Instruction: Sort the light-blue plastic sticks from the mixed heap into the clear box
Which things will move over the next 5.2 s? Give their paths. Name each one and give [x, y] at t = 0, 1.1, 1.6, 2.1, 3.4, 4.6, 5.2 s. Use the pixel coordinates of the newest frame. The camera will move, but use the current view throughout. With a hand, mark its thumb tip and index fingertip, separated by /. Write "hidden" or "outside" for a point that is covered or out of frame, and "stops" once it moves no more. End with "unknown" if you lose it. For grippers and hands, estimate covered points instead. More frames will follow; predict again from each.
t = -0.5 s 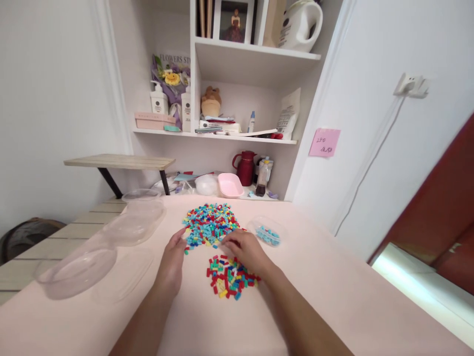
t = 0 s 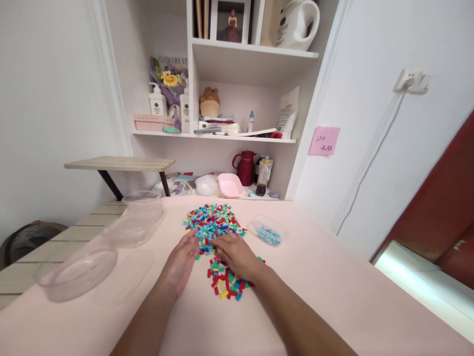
light-blue plastic stick: hidden hidden hidden hidden hidden [227, 247] [269, 212]
left hand: [197, 241]/[198, 231] [197, 258]/[212, 251] [198, 255]/[210, 247] [198, 255]/[212, 249] [196, 248]/[207, 252] stops
right hand: [219, 252]/[209, 244] [228, 252]/[219, 256] [220, 251]/[212, 250] [222, 248]/[220, 247] [272, 215]/[271, 208] [231, 251]/[227, 252] [272, 214]/[270, 213]

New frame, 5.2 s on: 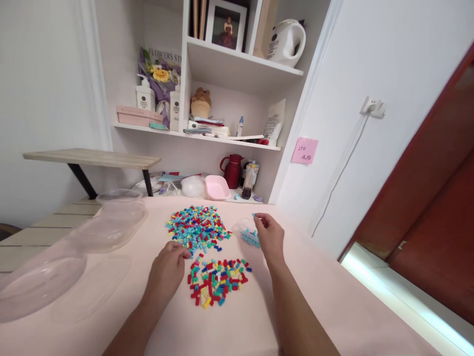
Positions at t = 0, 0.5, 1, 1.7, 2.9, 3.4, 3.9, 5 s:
right hand: [257, 218]/[255, 216] [233, 231]/[228, 231] [216, 260]/[208, 260] [217, 256]/[209, 254] [258, 218]/[256, 214] [214, 251]/[205, 255] [213, 262]/[201, 269] [214, 258]/[213, 256]

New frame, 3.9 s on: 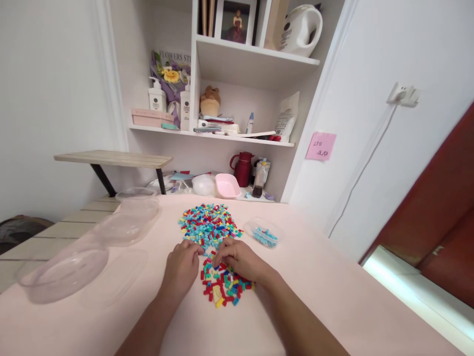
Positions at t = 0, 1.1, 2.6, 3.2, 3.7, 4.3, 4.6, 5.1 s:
left hand: [193, 254]/[203, 256] [193, 254]/[204, 256] [191, 256]/[203, 259] [192, 258]/[207, 256] [192, 257]/[205, 258] [193, 259]/[208, 256] [193, 258]/[208, 257] [194, 261]/[212, 261]
right hand: [225, 259]/[214, 266] [226, 255]/[225, 254] [222, 250]/[214, 250] [220, 259]/[213, 253] [220, 260]/[216, 263] [219, 257]/[212, 246] [219, 258]/[213, 251] [217, 260]/[212, 252]

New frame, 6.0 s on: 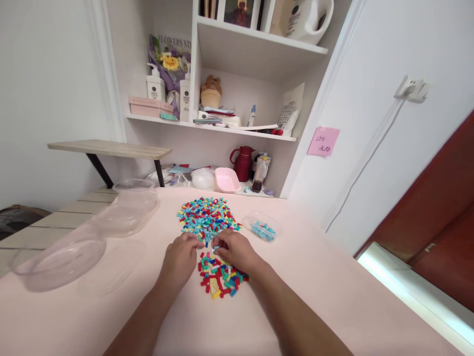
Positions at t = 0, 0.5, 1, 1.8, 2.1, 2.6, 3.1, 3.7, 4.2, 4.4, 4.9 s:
light-blue plastic stick: [215, 247] [239, 218] hidden hidden hidden hidden hidden hidden hidden hidden hidden
light-blue plastic stick: hidden hidden [214, 248] [214, 247] [217, 246] [217, 245] [257, 212] hidden hidden hidden hidden
left hand: [191, 247]/[203, 249] [190, 246]/[203, 249] [190, 246]/[203, 248] [191, 246]/[204, 248] [191, 246]/[204, 247] [191, 245]/[204, 246] [181, 239]/[193, 236] [181, 247]/[192, 241] [188, 254]/[204, 243] [189, 251]/[203, 244] [191, 250]/[202, 247]
right hand: [217, 252]/[215, 249] [241, 220]/[237, 220] [268, 212]/[268, 205] [221, 250]/[213, 249] [221, 251]/[219, 249] [220, 252]/[219, 250] [257, 213]/[258, 213] [232, 229]/[228, 231] [219, 245]/[211, 237] [218, 248]/[210, 241] [217, 246]/[214, 250]

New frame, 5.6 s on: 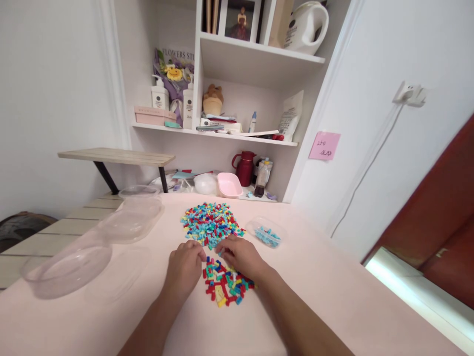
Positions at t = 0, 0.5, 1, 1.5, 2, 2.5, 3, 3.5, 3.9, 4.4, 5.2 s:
light-blue plastic stick: [218, 251] [231, 240] hidden hidden hidden hidden hidden hidden hidden hidden hidden
right hand: [226, 254]/[216, 254] [233, 238]/[230, 243] [277, 216]/[276, 211] [228, 247]/[220, 239] [228, 254]/[221, 247] [227, 258]/[221, 257] [227, 259]/[224, 259] [228, 253]/[223, 254] [231, 246]/[226, 248] [274, 219]/[275, 210] [225, 252]/[217, 254]

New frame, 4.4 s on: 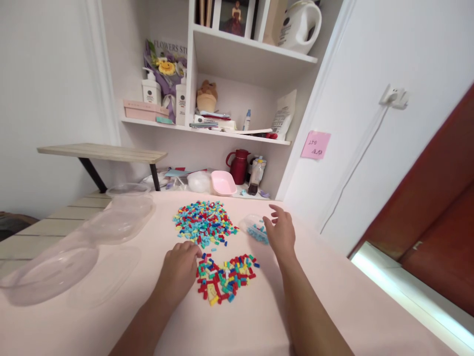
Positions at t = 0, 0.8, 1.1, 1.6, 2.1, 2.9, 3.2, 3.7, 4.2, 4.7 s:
small bunch of light-blue plastic sticks: hidden [211, 249] [213, 251] [214, 251] [217, 249] [218, 247] [219, 244] [224, 247] [222, 249] [253, 216]
right hand: [267, 217]/[268, 208] [218, 251]/[210, 253] [219, 255]/[213, 255] [219, 256]/[215, 254] [220, 256]/[221, 256] [222, 255]/[222, 257] [225, 247]/[218, 251] [233, 249]/[223, 252] [229, 255]/[225, 254] [254, 219]/[252, 218]

